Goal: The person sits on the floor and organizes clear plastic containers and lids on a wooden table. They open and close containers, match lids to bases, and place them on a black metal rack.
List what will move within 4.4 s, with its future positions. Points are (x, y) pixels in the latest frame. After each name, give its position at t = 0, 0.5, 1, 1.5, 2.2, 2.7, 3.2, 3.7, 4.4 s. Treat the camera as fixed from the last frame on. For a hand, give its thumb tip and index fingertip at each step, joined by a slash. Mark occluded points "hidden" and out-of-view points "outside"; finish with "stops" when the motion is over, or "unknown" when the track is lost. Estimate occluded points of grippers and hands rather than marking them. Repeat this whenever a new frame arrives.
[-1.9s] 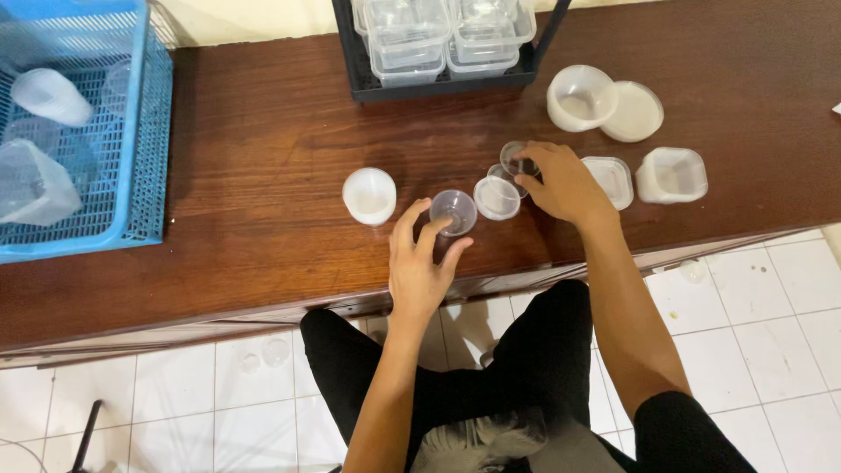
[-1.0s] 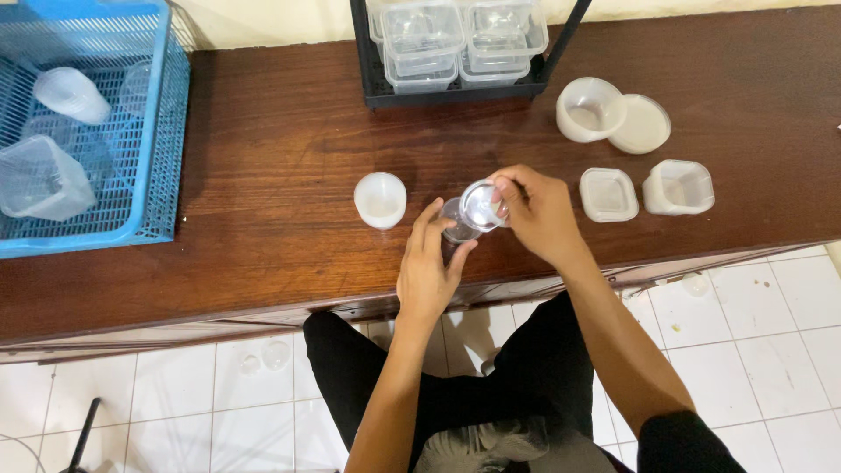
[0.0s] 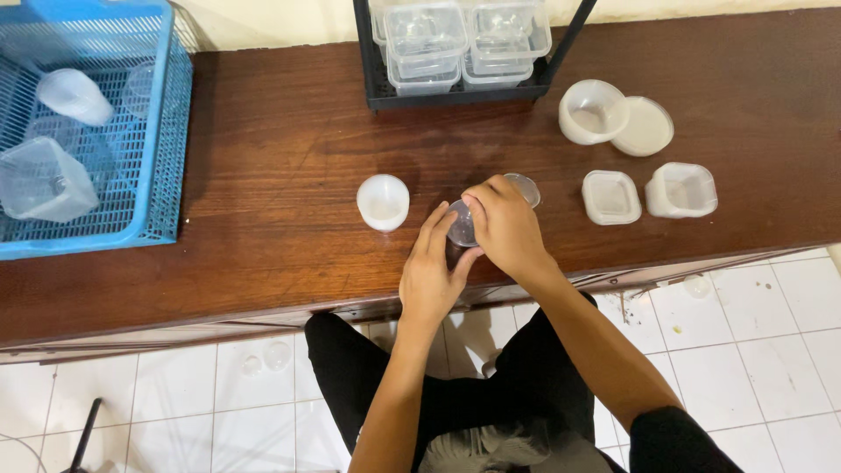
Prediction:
small clear plastic cup: (463, 227) (462, 229) (465, 223) (465, 222) (475, 217) outside outside outside hidden
small clear round lid: (464, 221) (463, 221) (465, 218) (465, 218) (475, 211) outside outside outside hidden
left hand: (483, 251)/(451, 213) (482, 250)/(452, 217) (482, 245)/(450, 211) (484, 251)/(444, 207) (478, 236)/(453, 196) outside outside (432, 146)/(398, 95) (425, 228)/(385, 198)
right hand: (468, 200)/(466, 198) (468, 200)/(464, 196) (489, 189)/(487, 184) (515, 199)/(518, 177) (475, 244)/(474, 208) outside outside (492, 43)/outside (503, 235)/(507, 211)

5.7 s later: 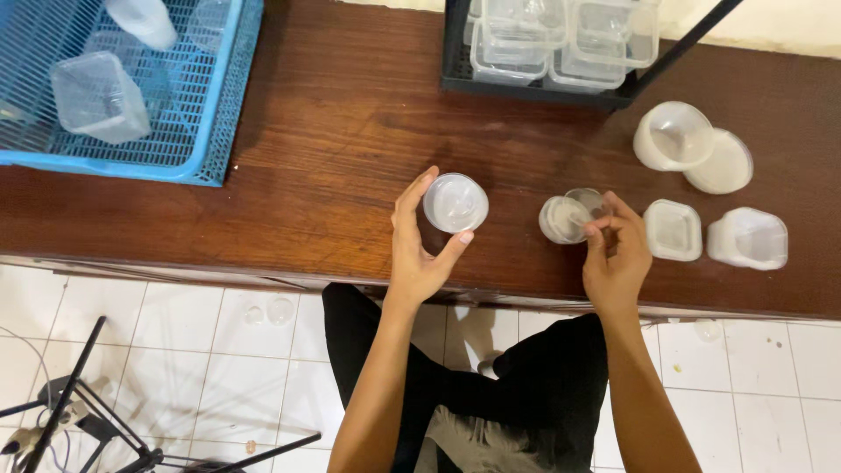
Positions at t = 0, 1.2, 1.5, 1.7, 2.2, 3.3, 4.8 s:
small clear plastic cup: (456, 202) (540, 240) (534, 235) (531, 234) (529, 237) (531, 235) (548, 225)
small clear round lid: (586, 209) (619, 216) (614, 218) (581, 224) (531, 232) (532, 231) (549, 220)
stack of translucent plastic cups: (455, 206) (472, 207) stops
left hand: (469, 234)/(428, 178) (553, 261)/(521, 216) (545, 257)/(511, 213) (543, 255)/(509, 211) (536, 259)/(513, 207) (514, 230)/(520, 209) (524, 222)/(530, 194)
right hand: (589, 225)/(597, 224) (623, 231)/(651, 219) (618, 230)/(639, 212) (601, 236)/(606, 224) (552, 263)/(537, 243) (549, 260)/(534, 239) (531, 248)/(546, 225)

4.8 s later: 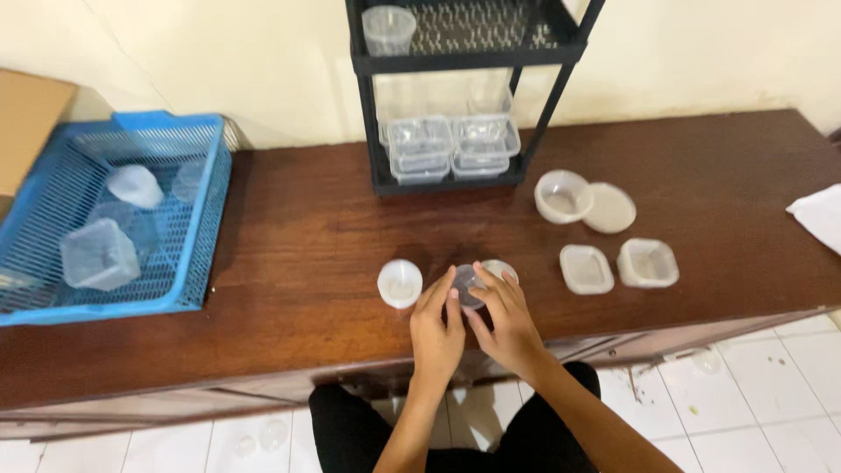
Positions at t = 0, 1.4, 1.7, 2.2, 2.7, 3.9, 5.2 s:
small clear plastic cup: (469, 288) (443, 29) (444, 25) (444, 48) hidden hidden hidden
small clear round lid: (469, 284) (444, 15) (445, 14) (444, 38) hidden hidden hidden
small clear round lid: hidden hidden hidden hidden (499, 279) (500, 277) (450, 288)
left hand: (451, 290)/(452, 267) (421, 61)/(414, 15) (423, 55)/(415, 20) (437, 211)/(437, 190) (500, 308)/(483, 262) (499, 301)/(479, 265) (421, 309)/(362, 277)
right hand: (467, 311)/(472, 289) (443, 46)/(454, 26) (447, 47)/(456, 25) (483, 202)/(484, 182) (500, 298)/(504, 282) (506, 295)/(512, 294) (460, 284)/(455, 274)

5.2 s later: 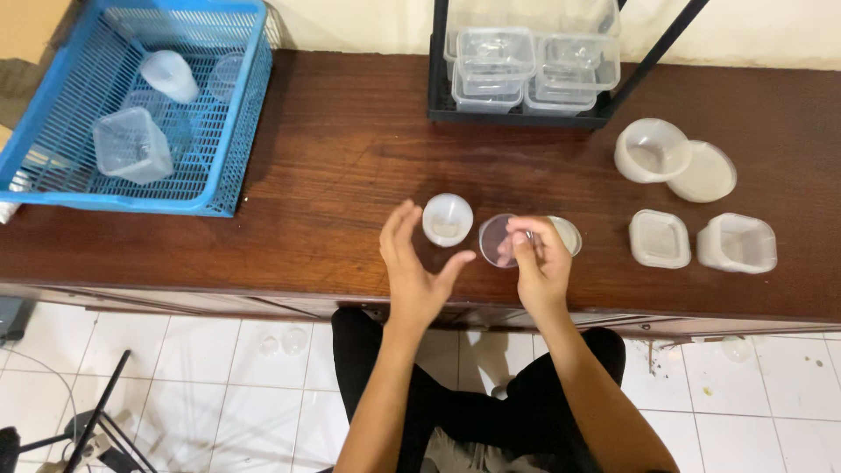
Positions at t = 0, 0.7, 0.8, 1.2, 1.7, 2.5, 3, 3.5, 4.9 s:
small clear plastic cup: (447, 218) (449, 221) (451, 220) (449, 218) (453, 219) (504, 252) (497, 260) stops
small clear round lid: (503, 240) (453, 214) (453, 213) (450, 211) (454, 211) (504, 249) (498, 257) stops
left hand: (468, 257)/(412, 214) (464, 247)/(432, 191) (461, 247)/(428, 188) (463, 244)/(438, 193) (463, 244)/(438, 193) (467, 258)/(424, 221) (482, 265)/(473, 247) (484, 265)/(480, 245) (480, 269)/(482, 240)
right hand: (515, 238)/(511, 226) (457, 230)/(461, 195) (446, 242)/(461, 195) (445, 237)/(458, 193) (451, 237)/(463, 194) (494, 279)/(516, 235) (487, 284)/(504, 242) (486, 285)/(502, 245) (491, 290)/(504, 250)

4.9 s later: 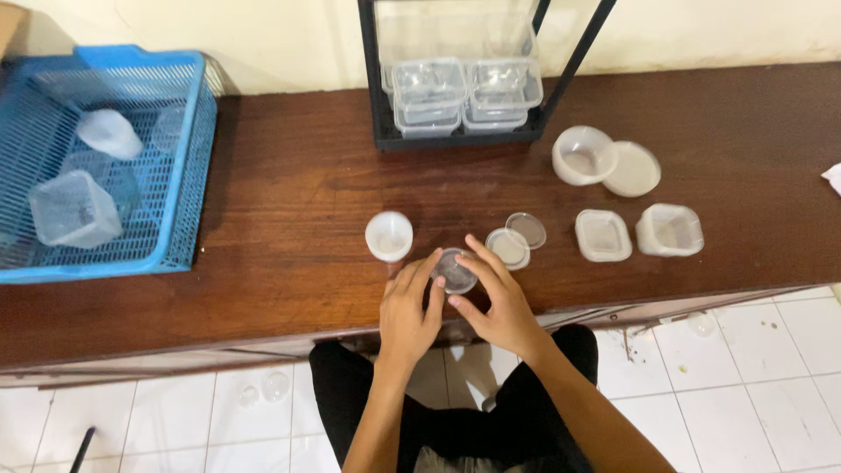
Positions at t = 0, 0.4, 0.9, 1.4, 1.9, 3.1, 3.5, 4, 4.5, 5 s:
small clear plastic cup: (455, 272) (492, 183) outside outside outside hidden hidden outside stops
small clear round lid: (455, 269) (496, 176) outside outside outside hidden hidden hidden hidden hidden
left hand: (440, 279)/(438, 251) (475, 187)/(473, 162) outside outside outside (517, 256)/(501, 194) (517, 253)/(506, 193) (523, 256)/(509, 188) (521, 260)/(506, 196) (522, 255)/(513, 204)
right hand: (454, 298)/(460, 257) (482, 213)/(500, 166) outside outside outside (519, 238)/(521, 221) (513, 242)/(520, 220) (520, 246)/(525, 227) (520, 257)/(525, 239) (519, 255)/(523, 236)

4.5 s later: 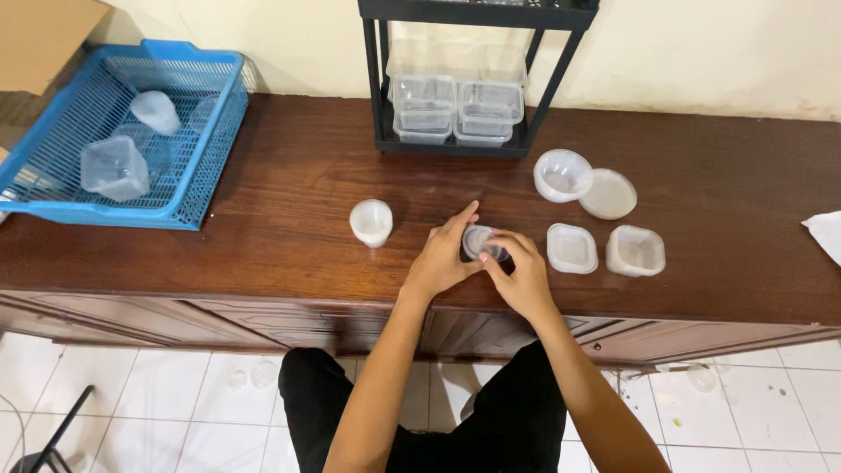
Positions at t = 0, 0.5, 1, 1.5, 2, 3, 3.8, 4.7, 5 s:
small clear plastic cup: (371, 219) (371, 219) (371, 219) (371, 219) (370, 222) (364, 222) (428, 259) stops
small clear round lid: (490, 246) (487, 241) (473, 240) (380, 257) (379, 252) (383, 258) (446, 277) (445, 282) (448, 274)
left hand: (485, 264)/(474, 202) (486, 259)/(480, 211) (468, 264)/(458, 219) (369, 244)/(322, 206) (369, 241)/(344, 214) (365, 240)/(347, 234) (430, 281)/(412, 267) (431, 277)/(412, 233) (428, 279)/(413, 232)
right hand: (481, 258)/(488, 243) (481, 257)/(486, 240) (474, 256)/(480, 239) (381, 282)/(388, 264) (394, 259)/(394, 252) (395, 269)/(395, 259) (465, 289)/(455, 279) (442, 311)/(447, 295) (456, 290)/(459, 283)

